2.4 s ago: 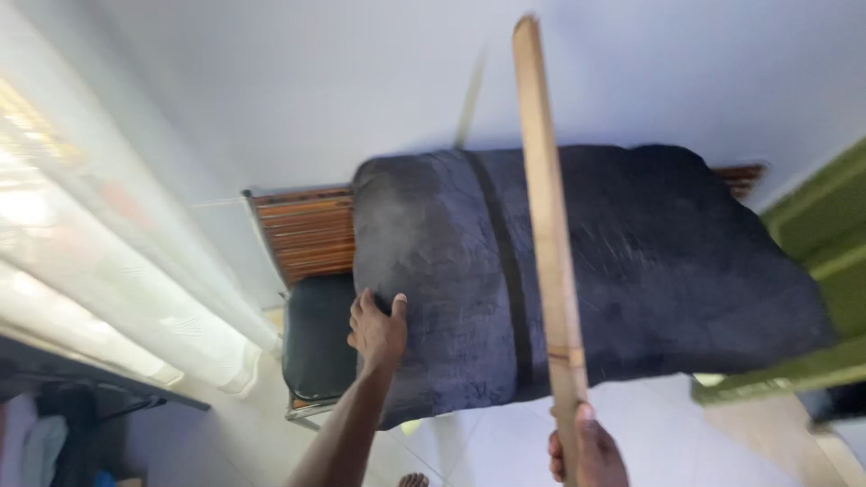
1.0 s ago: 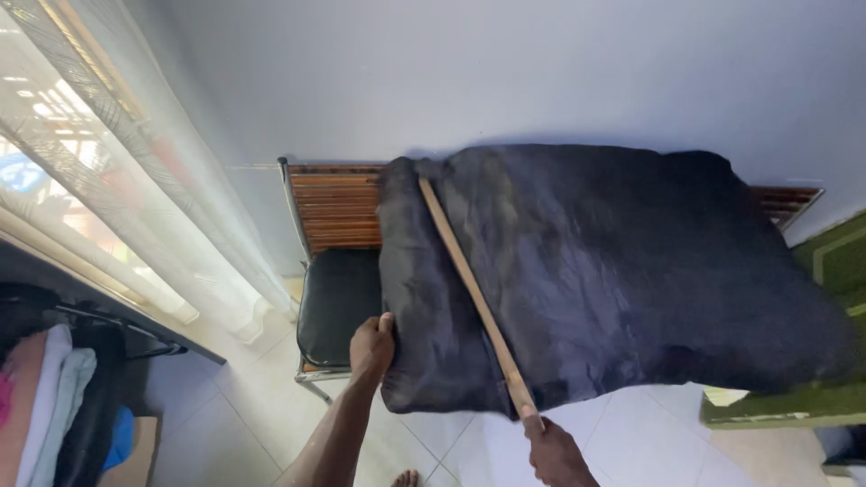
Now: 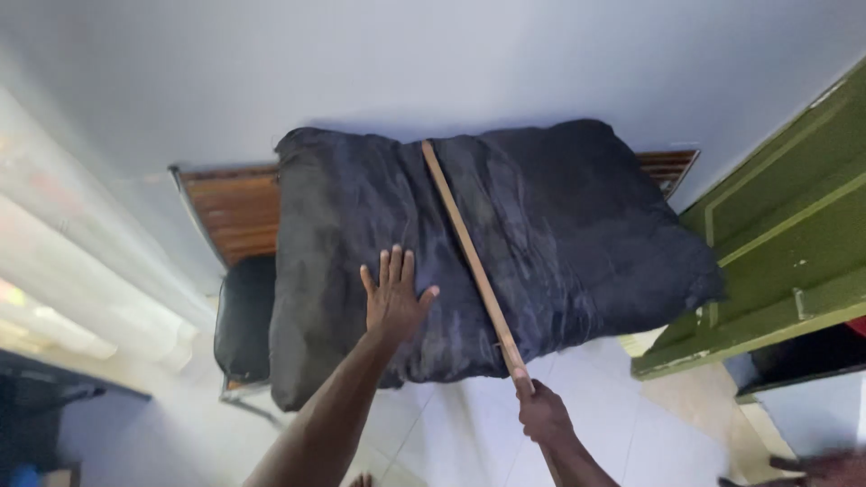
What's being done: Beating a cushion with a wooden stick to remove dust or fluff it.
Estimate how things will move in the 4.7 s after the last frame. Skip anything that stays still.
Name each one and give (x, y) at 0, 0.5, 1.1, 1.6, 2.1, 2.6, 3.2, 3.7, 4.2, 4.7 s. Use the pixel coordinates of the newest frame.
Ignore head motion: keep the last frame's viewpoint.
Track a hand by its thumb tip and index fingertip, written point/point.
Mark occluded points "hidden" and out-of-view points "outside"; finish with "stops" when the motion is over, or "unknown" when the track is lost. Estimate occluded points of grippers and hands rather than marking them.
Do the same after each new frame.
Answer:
long wooden stick: (492, 304) (517, 309) (586, 278) (593, 281) (676, 273) (717, 304) (848, 278) (772, 262) (687, 251) (613, 235)
large black cushion: (480, 250) (480, 250) (480, 250) (480, 250) (480, 250) (480, 250) (480, 250) (480, 250) (480, 250) (488, 267)
left hand: (436, 287)/(406, 251) (461, 288)/(440, 253) (442, 284)/(413, 251) (445, 276)/(427, 246) (468, 293)/(469, 250) (474, 299)/(475, 268) (483, 297)/(483, 266) (475, 291)/(463, 256) (430, 270)/(407, 240) (297, 266)/(261, 271)
right hand: (524, 377)/(521, 412) (536, 372)/(527, 404) (589, 352)/(571, 379) (592, 386)/(597, 395) (636, 351)/(626, 368) (724, 388)/(657, 395) (775, 315)/(783, 317) (728, 327)/(713, 347) (662, 326)/(669, 336) (601, 316)/(608, 336)

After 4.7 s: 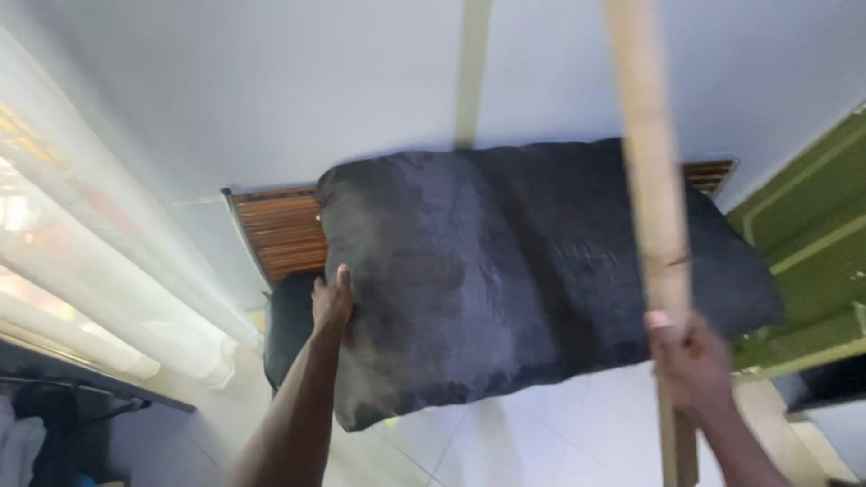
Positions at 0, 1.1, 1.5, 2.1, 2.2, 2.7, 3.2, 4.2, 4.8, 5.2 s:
long wooden stick: (663, 237) (534, 264) (579, 262) (818, 212) outside (842, 237) (727, 310) (719, 347) (641, 320) (705, 274)
large black cushion: (534, 271) (553, 261) (542, 265) (510, 271) (510, 271) (510, 271) (510, 271) (510, 271) (510, 271) (542, 284)
left hand: (349, 271)/(314, 276) (375, 309)/(364, 328) (376, 306)/(347, 319) (513, 287)/(488, 244) (518, 301)/(491, 259) (541, 300)/(510, 260) (545, 309)/(526, 273) (557, 286)/(531, 246) (499, 282)/(478, 247) (385, 269)/(342, 273)
right hand: (654, 317)/(661, 338) (530, 357)/(552, 343) (577, 353)/(620, 357) (763, 290)/(775, 307) (852, 272)/(836, 281) (820, 302)/(825, 323) (726, 353)/(715, 388) (721, 382)/(712, 409) (644, 386)/(653, 408) (674, 340)/(703, 338)

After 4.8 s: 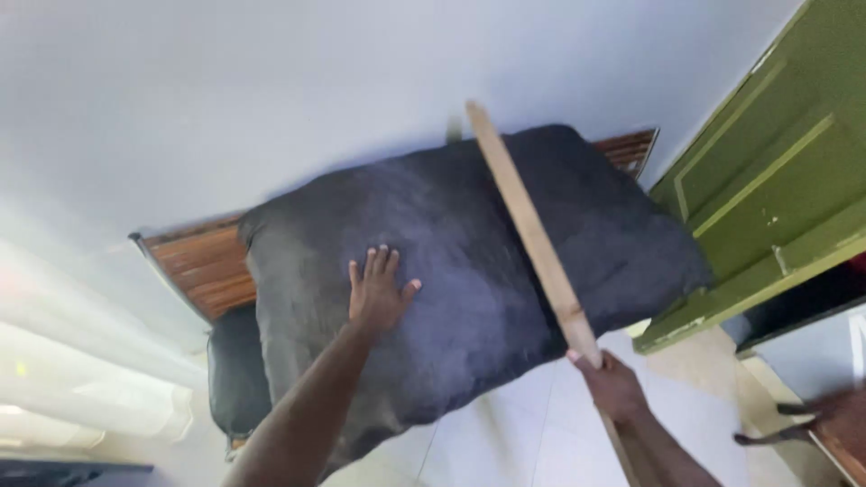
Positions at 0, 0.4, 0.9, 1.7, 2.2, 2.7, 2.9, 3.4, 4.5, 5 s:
long wooden stick: (562, 295) (598, 246) (526, 305) (479, 263) (453, 344) (467, 372) (454, 420) (485, 362) (685, 187) (743, 166)
large black cushion: (460, 277) (467, 275) (486, 270) (476, 245) (469, 247) (466, 238) (466, 241) (460, 255) (447, 265) (470, 242)
left hand: (418, 282)/(392, 250) (295, 291)/(251, 302) (281, 309)/(290, 334) (319, 367)/(324, 362) (250, 411)/(311, 389) (242, 405)/(293, 390) (261, 384)/(297, 383) (260, 367)/(286, 388) (331, 279)/(311, 298) (265, 223)/(265, 221)
right hand: (570, 361)/(585, 378) (577, 317)/(606, 309) (536, 356)/(563, 372) (493, 299)/(517, 314) (475, 401)/(502, 386) (481, 438)/(506, 433) (489, 469)/(519, 470) (502, 411)/(529, 419) (665, 215)/(676, 220) (699, 190)/(713, 186)

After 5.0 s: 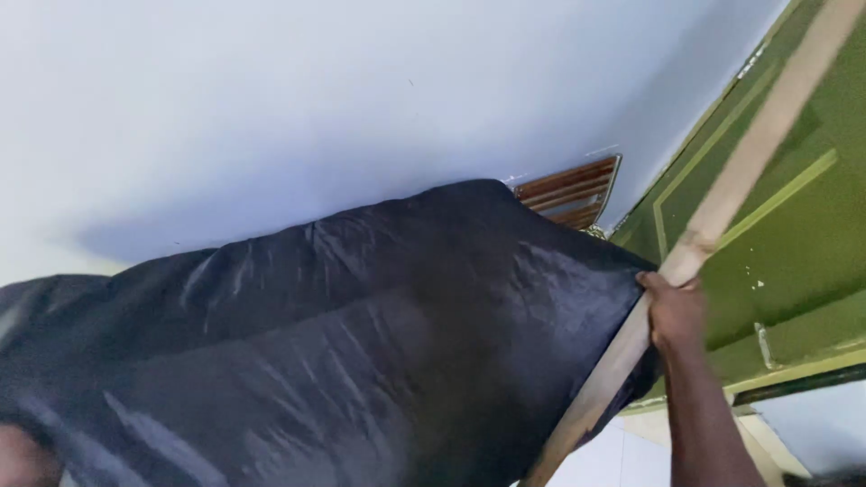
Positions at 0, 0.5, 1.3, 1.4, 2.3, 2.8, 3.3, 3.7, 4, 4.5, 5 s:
long wooden stick: (697, 243) (670, 363) (462, 363) (360, 450) (319, 436) outside outside (381, 456) outside outside (449, 385)
large black cushion: (338, 352) (380, 370) (374, 359) (387, 355) (372, 364) (379, 350) (395, 377) (379, 350) (374, 364) (370, 365) (339, 375)
left hand: (4, 367)/(12, 360) (171, 375)/(155, 367) outside outside outside outside outside outside outside outside outside
right hand: (641, 273)/(661, 264) (644, 311)/(673, 297) (387, 436)/(443, 401) outside/(417, 471) outside outside outside outside outside outside (448, 485)/(473, 456)

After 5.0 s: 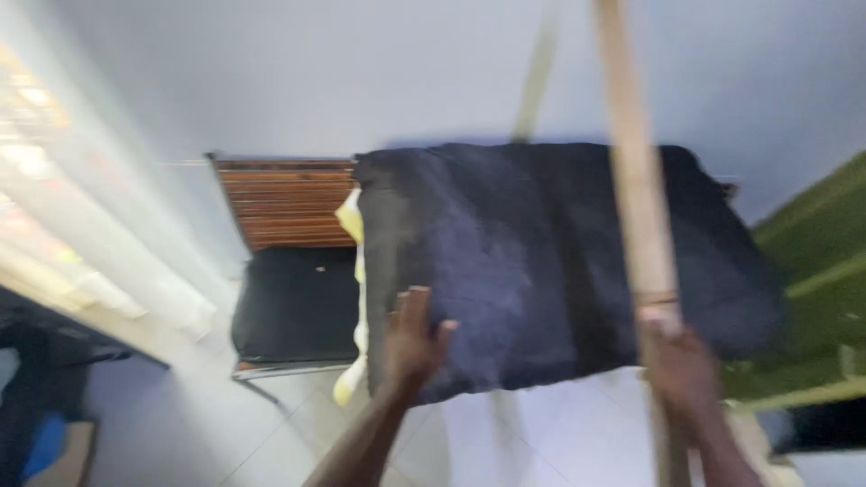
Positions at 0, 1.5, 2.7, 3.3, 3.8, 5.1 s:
long wooden stick: (652, 277) outside outside outside (797, 310) (527, 327)
large black cushion: (555, 264) (555, 264) (555, 264) (555, 264) (555, 264) (578, 264)
left hand: (445, 322)/(418, 287) (547, 319)/(524, 271) (544, 272)/(507, 237) (536, 273)/(499, 236) (513, 276)/(486, 242) (385, 284)/(389, 303)
right hand: (635, 340)/(651, 331) outside/(856, 277) outside outside/(855, 343) (788, 338)/(777, 361) (547, 352)/(563, 370)

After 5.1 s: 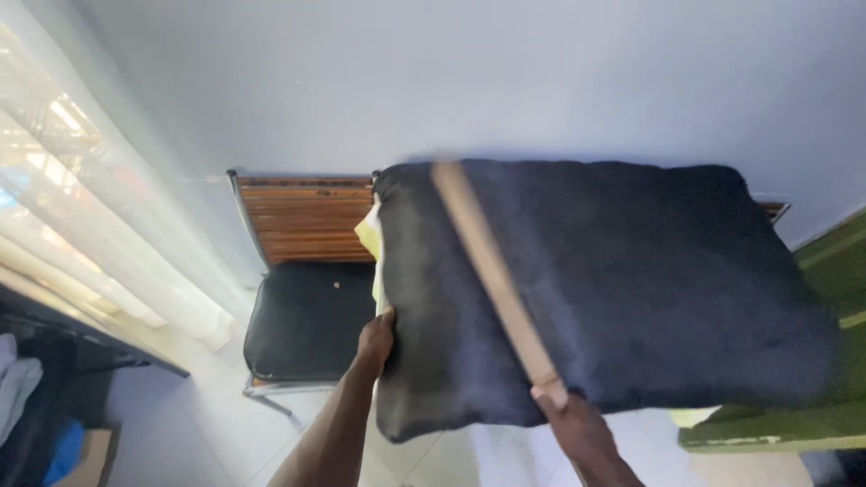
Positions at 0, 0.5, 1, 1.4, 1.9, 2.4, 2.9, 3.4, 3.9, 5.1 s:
long wooden stick: (533, 354) (556, 324) (526, 373) (514, 384) (660, 341) (846, 307) (736, 338) (681, 374) (736, 356) outside
large black cushion: (589, 291) (583, 288) (576, 269) (580, 273) (560, 275) stops
left hand: (389, 302)/(394, 320) (415, 336)/(409, 334) (387, 340)/(410, 353) (416, 376)/(420, 371) (483, 330)/(471, 292) (484, 320)/(473, 283) (522, 311)/(505, 274) (548, 333)/(521, 290) (538, 318)/(508, 277) (589, 318)/(559, 272)
right hand: (552, 383)/(570, 403) (555, 369)/(570, 375) (533, 426)/(552, 435) (515, 434)/(533, 440) (617, 389)/(623, 400) (776, 341)/(759, 356) (729, 381)/(729, 407) (684, 391)/(699, 405) (735, 364)/(769, 377) outside

